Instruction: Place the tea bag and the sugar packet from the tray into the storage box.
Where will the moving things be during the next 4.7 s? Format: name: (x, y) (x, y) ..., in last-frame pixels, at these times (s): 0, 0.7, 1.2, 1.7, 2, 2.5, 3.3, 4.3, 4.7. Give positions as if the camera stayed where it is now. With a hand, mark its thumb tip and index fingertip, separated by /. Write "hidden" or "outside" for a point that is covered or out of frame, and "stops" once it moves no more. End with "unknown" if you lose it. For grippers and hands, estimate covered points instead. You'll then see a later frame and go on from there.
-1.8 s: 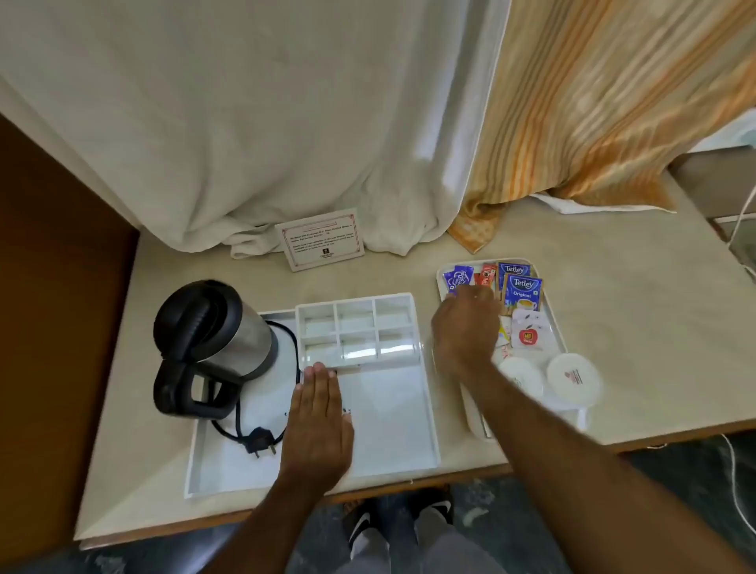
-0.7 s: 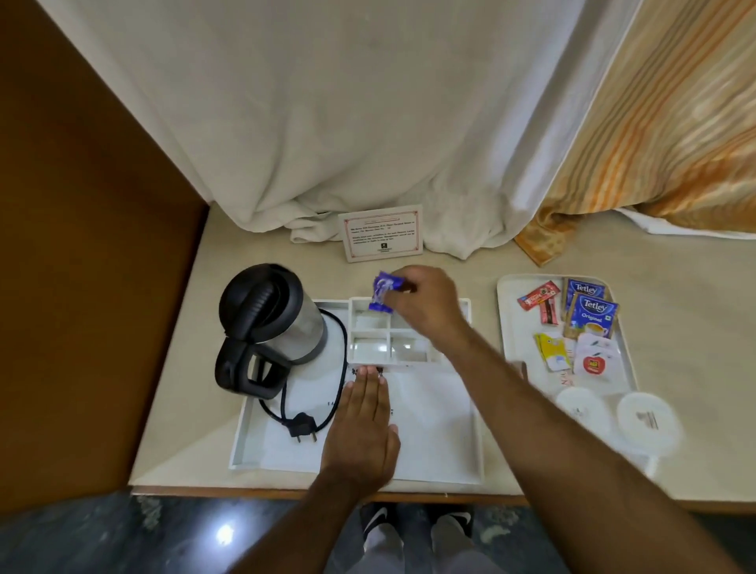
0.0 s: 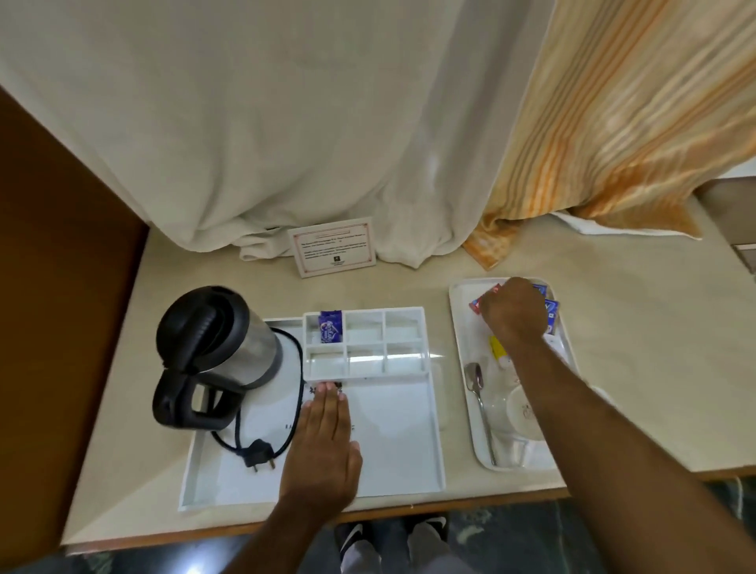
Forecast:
red coffee sachets: (481, 301) (452, 272) (368, 322) stops
blue Tetley tea bags: (549, 309) (549, 309) (549, 309) (529, 308) (525, 304) (415, 301) hidden hidden (407, 321)
yellow sachets: (497, 347) (497, 347) (497, 347) (497, 347) (497, 347) (497, 347) (497, 347) (380, 309) (321, 355)
right hand: (489, 298)/(503, 296) (444, 274)/(451, 263) (375, 321)/(376, 305) (544, 320)/(529, 296) (542, 318)/(530, 296) (415, 313)/(405, 299) (400, 325)/(397, 307) (389, 309)/(383, 307) (342, 356)/(330, 335)

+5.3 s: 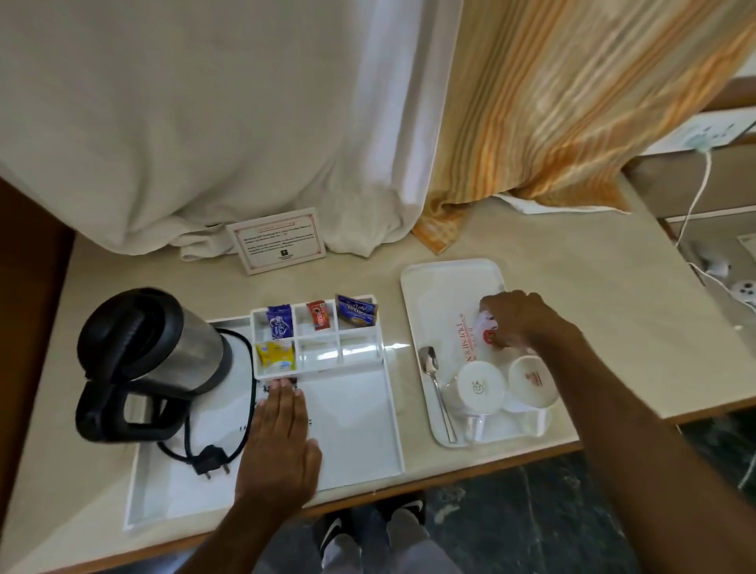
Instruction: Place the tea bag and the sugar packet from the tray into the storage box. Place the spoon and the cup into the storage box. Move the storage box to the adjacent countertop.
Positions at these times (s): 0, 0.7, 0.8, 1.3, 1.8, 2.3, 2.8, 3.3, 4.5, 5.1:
white sugar packets with red logo: (488, 330) (311, 358) (319, 351) stops
metal spoon: (437, 389) (437, 389) (437, 389) (437, 389) (405, 372) (371, 416) (379, 415) (379, 415) (379, 415) (388, 412)
white cup: (476, 391) (476, 391) (476, 391) (476, 391) (476, 391) (476, 391) (476, 391) (489, 391) (277, 431) (291, 424)
white cup: (528, 385) (528, 385) (528, 385) (528, 385) (528, 385) (528, 385) (528, 385) (528, 382) (343, 421) (357, 413)
left hand: (311, 439)/(297, 392) (312, 441)/(296, 393) (313, 439)/(297, 390) (311, 438)/(296, 392) (311, 436)/(297, 390) (313, 435)/(297, 388) (321, 435)/(301, 398) (513, 408)/(469, 346) (138, 469)/(137, 490) (140, 433)/(144, 442)
right hand: (493, 339)/(488, 321) (329, 352)/(317, 338) (328, 346)/(321, 317) (446, 372)/(450, 355) (411, 329)/(405, 332) (361, 377)/(366, 375) (463, 378)/(466, 362) (503, 409)/(527, 357) (396, 373)/(413, 343) (381, 369)/(385, 380)

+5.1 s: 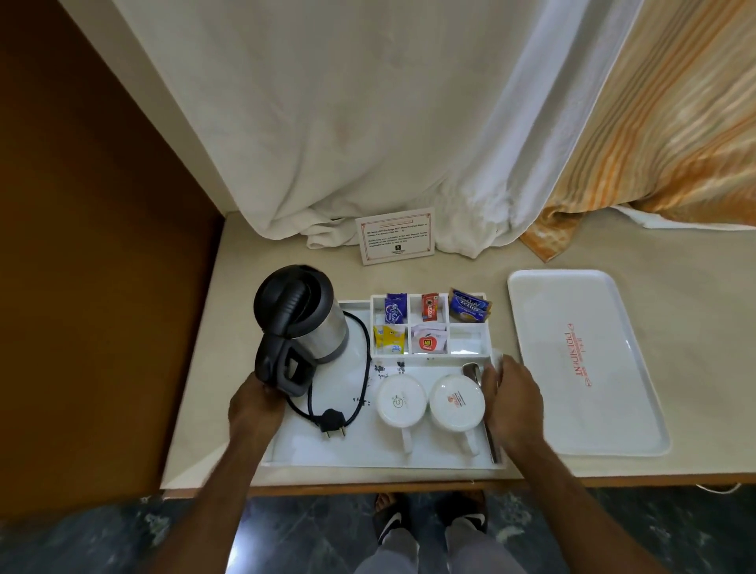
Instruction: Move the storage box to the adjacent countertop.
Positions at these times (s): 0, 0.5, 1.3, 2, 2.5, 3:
small blue-purple sachets: (396, 309) (342, 315) outside outside outside outside
red coffee sachets: (430, 307) (385, 300) outside outside outside outside
blue Tetley tea bags: (469, 305) (431, 280) outside outside outside outside
yellow sachets: (390, 338) (348, 355) outside outside outside outside
white sugar packets with red logo: (429, 340) (396, 343) outside outside outside outside
metal spoon: (484, 409) (489, 402) outside outside outside outside
white cup: (400, 402) (387, 433) outside outside outside outside
white cup: (456, 405) (454, 404) outside outside outside outside
white storage tray with compartments: (380, 385) (353, 420) outside outside outside outside
steel and black electric kettle: (300, 322) (217, 379) outside outside outside outside
left hand: (270, 390)/(274, 397) (215, 475)/(215, 495) outside outside outside outside
right hand: (487, 365)/(490, 376) (479, 348)/(487, 369) outside outside outside outside

